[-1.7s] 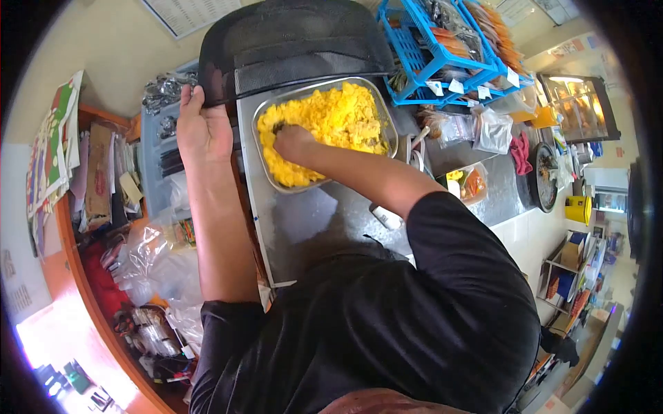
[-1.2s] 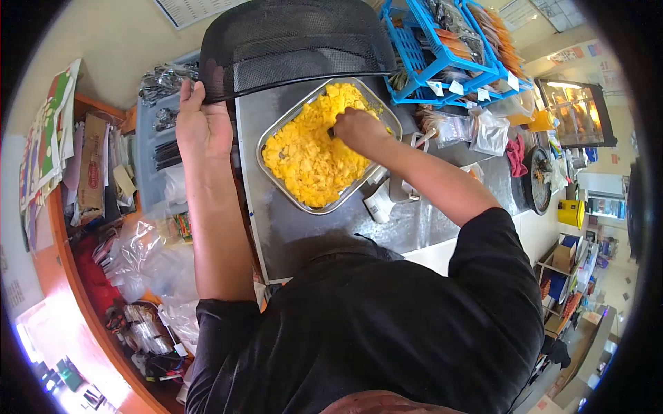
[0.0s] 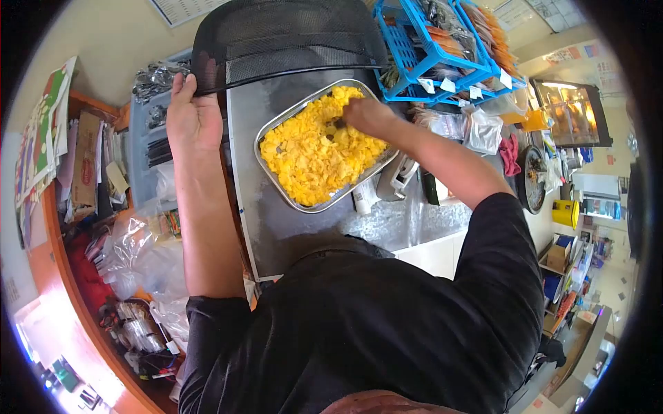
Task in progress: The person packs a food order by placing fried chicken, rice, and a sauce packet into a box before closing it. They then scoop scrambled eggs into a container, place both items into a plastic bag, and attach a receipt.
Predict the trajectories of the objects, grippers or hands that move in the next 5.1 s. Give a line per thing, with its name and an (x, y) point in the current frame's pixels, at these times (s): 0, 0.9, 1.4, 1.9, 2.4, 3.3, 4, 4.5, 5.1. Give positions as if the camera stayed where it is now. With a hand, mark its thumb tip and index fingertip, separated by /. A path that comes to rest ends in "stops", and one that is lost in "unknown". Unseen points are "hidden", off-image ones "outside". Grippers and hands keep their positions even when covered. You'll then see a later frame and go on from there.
metal tray of scrambled eggs: (325, 145) (325, 145) (325, 145) (325, 145) (325, 145) (330, 146) (315, 129) (306, 118) (291, 102)
black serving scoop: (340, 122) (318, 109) (298, 127) (286, 149) (333, 92) (332, 176) (334, 171) (294, 146) (322, 125)
left hand: (188, 79)/(181, 72) (193, 74)/(185, 67) (194, 76)/(186, 70) (193, 73)/(193, 65) (194, 74)/(188, 66) (199, 91)/(188, 83) (195, 83)/(183, 76) (199, 78)/(185, 71) (194, 101)/(182, 92)
right hand: (351, 117)/(353, 115) (334, 121)/(331, 118) (315, 144)/(314, 141) (304, 158)/(306, 156) (351, 108)/(351, 108) (347, 201)/(345, 189) (358, 178)/(356, 172) (312, 168)/(312, 164) (344, 140)/(334, 130)

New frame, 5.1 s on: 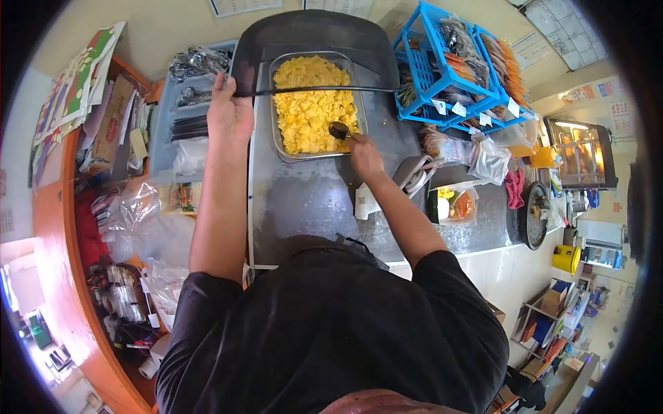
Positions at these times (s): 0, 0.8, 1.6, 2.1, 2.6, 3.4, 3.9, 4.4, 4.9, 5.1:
black mesh food cover: (314, 52) (316, 121) stops
red takeaway meal box: (455, 204) (455, 204) (455, 204) (455, 204) (457, 207) (434, 231) (434, 229) (434, 227) (432, 231) (436, 232)
long printed receipt: (365, 202) (365, 202) (375, 205) (348, 209) (383, 203) (393, 209) (370, 219) (373, 229) stops
left hand: (231, 82)/(221, 73) (263, 156)/(253, 146) (369, 206)/(367, 191) (329, 218)/(321, 213) (363, 207)/(372, 187) (419, 243)/(426, 219) (361, 217)/(356, 215) (354, 241)/(349, 240) (389, 252)/(393, 234) (411, 270)/(423, 258)
right hand: (356, 146)/(349, 136) (333, 232)/(325, 218) (427, 269)/(431, 257) (439, 252)/(439, 243) (451, 195)/(458, 189) (463, 269)/(468, 265) (464, 263)/(466, 261) (466, 258)/(467, 256) (459, 268)/(462, 265) (455, 279)/(457, 273)

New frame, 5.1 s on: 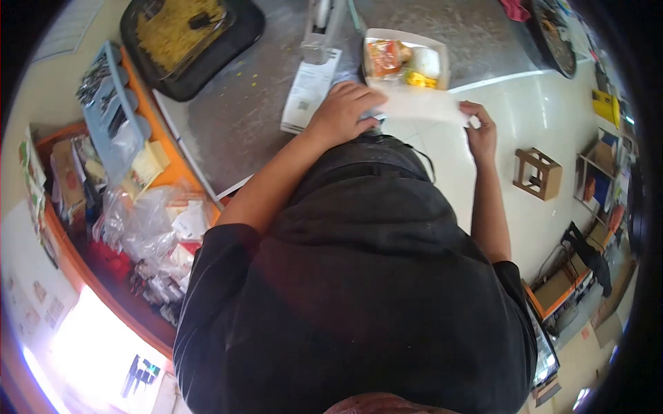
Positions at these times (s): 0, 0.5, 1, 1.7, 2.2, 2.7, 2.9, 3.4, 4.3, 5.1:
red takeaway meal box: (405, 62) (401, 73) (401, 75) (412, 72) (411, 68) (415, 65) (414, 64) (414, 70) (417, 57) (298, 307)
left hand: (371, 121)/(378, 98) (360, 89)/(357, 84) (372, 91)/(367, 82) (385, 80)/(377, 65) (387, 75)/(372, 59) (388, 52)/(377, 51) (385, 50)/(375, 55) (413, 51)/(403, 32) (393, 34)/(393, 36) (292, 332)/(291, 328)
right hand: (464, 120)/(462, 109) (476, 120)/(468, 105) (476, 104)/(464, 91) (461, 85)/(462, 82) (442, 81)/(443, 74) (445, 68)/(447, 83) (442, 67)/(450, 83) (437, 53)/(438, 46) (442, 40)/(439, 46) (277, 337)/(268, 328)

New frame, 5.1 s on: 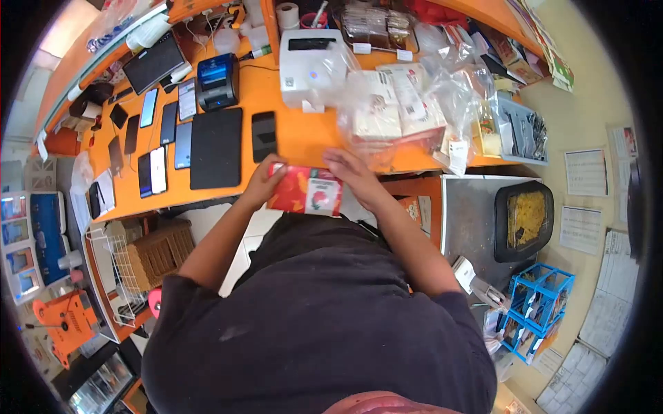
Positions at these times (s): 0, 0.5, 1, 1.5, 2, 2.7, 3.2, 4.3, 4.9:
red takeaway meal box: (306, 189) (239, 189) (244, 175) (254, 177) (258, 186) (261, 184) (407, 210) (484, 218) (484, 218)
small white sticker label: (313, 106) (308, 106) (310, 109) (313, 116) (313, 117) (332, 152) (479, 255) (526, 271) (529, 266)
left hand: (288, 170)/(288, 168) (208, 182)/(212, 182) (213, 163)/(217, 163) (222, 160)/(226, 160) (226, 170)/(229, 170) (232, 167)/(235, 166) (405, 178)/(404, 172) (503, 265)/(504, 265) (505, 264)/(500, 259)
right hand: (334, 165)/(332, 152) (313, 117)/(317, 116) (315, 113)/(324, 107) (316, 117)/(319, 121) (313, 120)/(317, 120) (331, 164)/(338, 156) (457, 262)/(473, 255) (510, 273)/(512, 274) (514, 271)/(516, 271)

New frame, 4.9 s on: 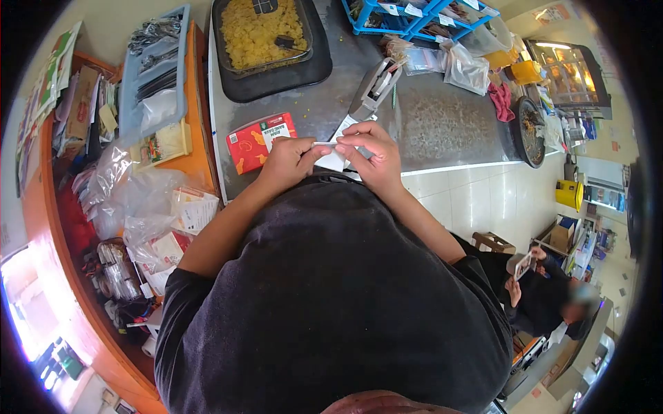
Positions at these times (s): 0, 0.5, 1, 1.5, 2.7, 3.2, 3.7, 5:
red takeaway meal box: (261, 142) (261, 142) (261, 142) (261, 142) (261, 142) (263, 142) (287, 165) (278, 166)
small white sticker label: (328, 151) (365, 100) (368, 93) (364, 95) (366, 85) (371, 94) (290, 103) (274, 103)
white label backing paper: hidden (328, 146) (336, 129) (325, 131) (334, 121) (397, 83) (336, 91) (336, 91)
left hand: (326, 152)/(318, 158) (318, 138)/(328, 131) (332, 131)/(329, 108) (335, 122)/(332, 94) (337, 131)/(320, 135) (284, 117)/(272, 97) (276, 157)/(265, 151) (220, 169)/(207, 158)
right hand: (340, 149)/(341, 141) (365, 131)/(368, 105) (355, 124)/(368, 98) (352, 133)/(369, 98) (353, 127)/(369, 91) (380, 115)/(395, 89) (300, 114)/(297, 100) (285, 135)/(286, 93)

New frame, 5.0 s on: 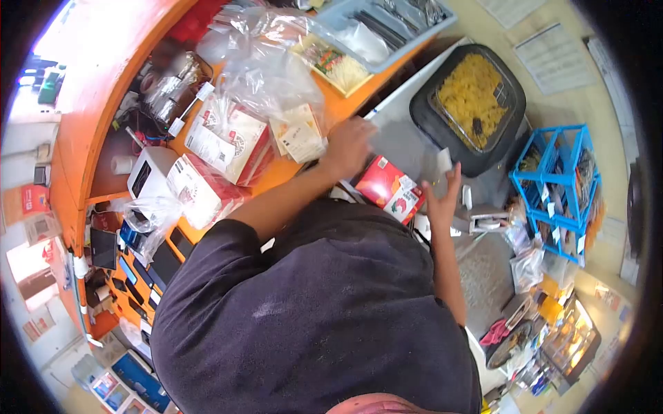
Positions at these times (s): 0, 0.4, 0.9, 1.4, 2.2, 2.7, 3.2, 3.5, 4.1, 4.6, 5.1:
long printed receipt: (425, 226) (425, 226) (425, 226) (425, 226) (425, 226) (425, 226) (425, 226) (425, 226) (425, 226) (425, 226) (434, 236)
small white sticker label: (444, 160) (444, 177) (455, 168) (451, 137) (511, 191) (540, 227) (532, 207) (515, 192) (534, 199) (474, 261) (455, 272)
clear plastic bag: (259, 67) (265, 56) (266, 37) (265, 29) (463, 209) (463, 193) (463, 186) (448, 214) (441, 180) (425, 142) (421, 147)
left hand: (366, 144)/(370, 127) (276, 89)/(273, 73) (260, 25)/(226, 22) (258, 14)/(255, 16) (455, 187)/(447, 183) (471, 131)/(464, 122) (419, 119)/(429, 109) (447, 215)/(452, 203) (397, 198)/(395, 183) (422, 140)/(422, 131) (431, 236)/(443, 221)
right hand: (424, 184)/(457, 166) (437, 200)/(467, 184) (448, 195)/(482, 177) (425, 170)/(472, 152) (480, 214)/(526, 212) (490, 234)/(541, 236) (505, 224)/(551, 215) (484, 216)/(544, 203) (464, 226)/(533, 222) (474, 266)/(484, 270) (456, 279)/(460, 281)

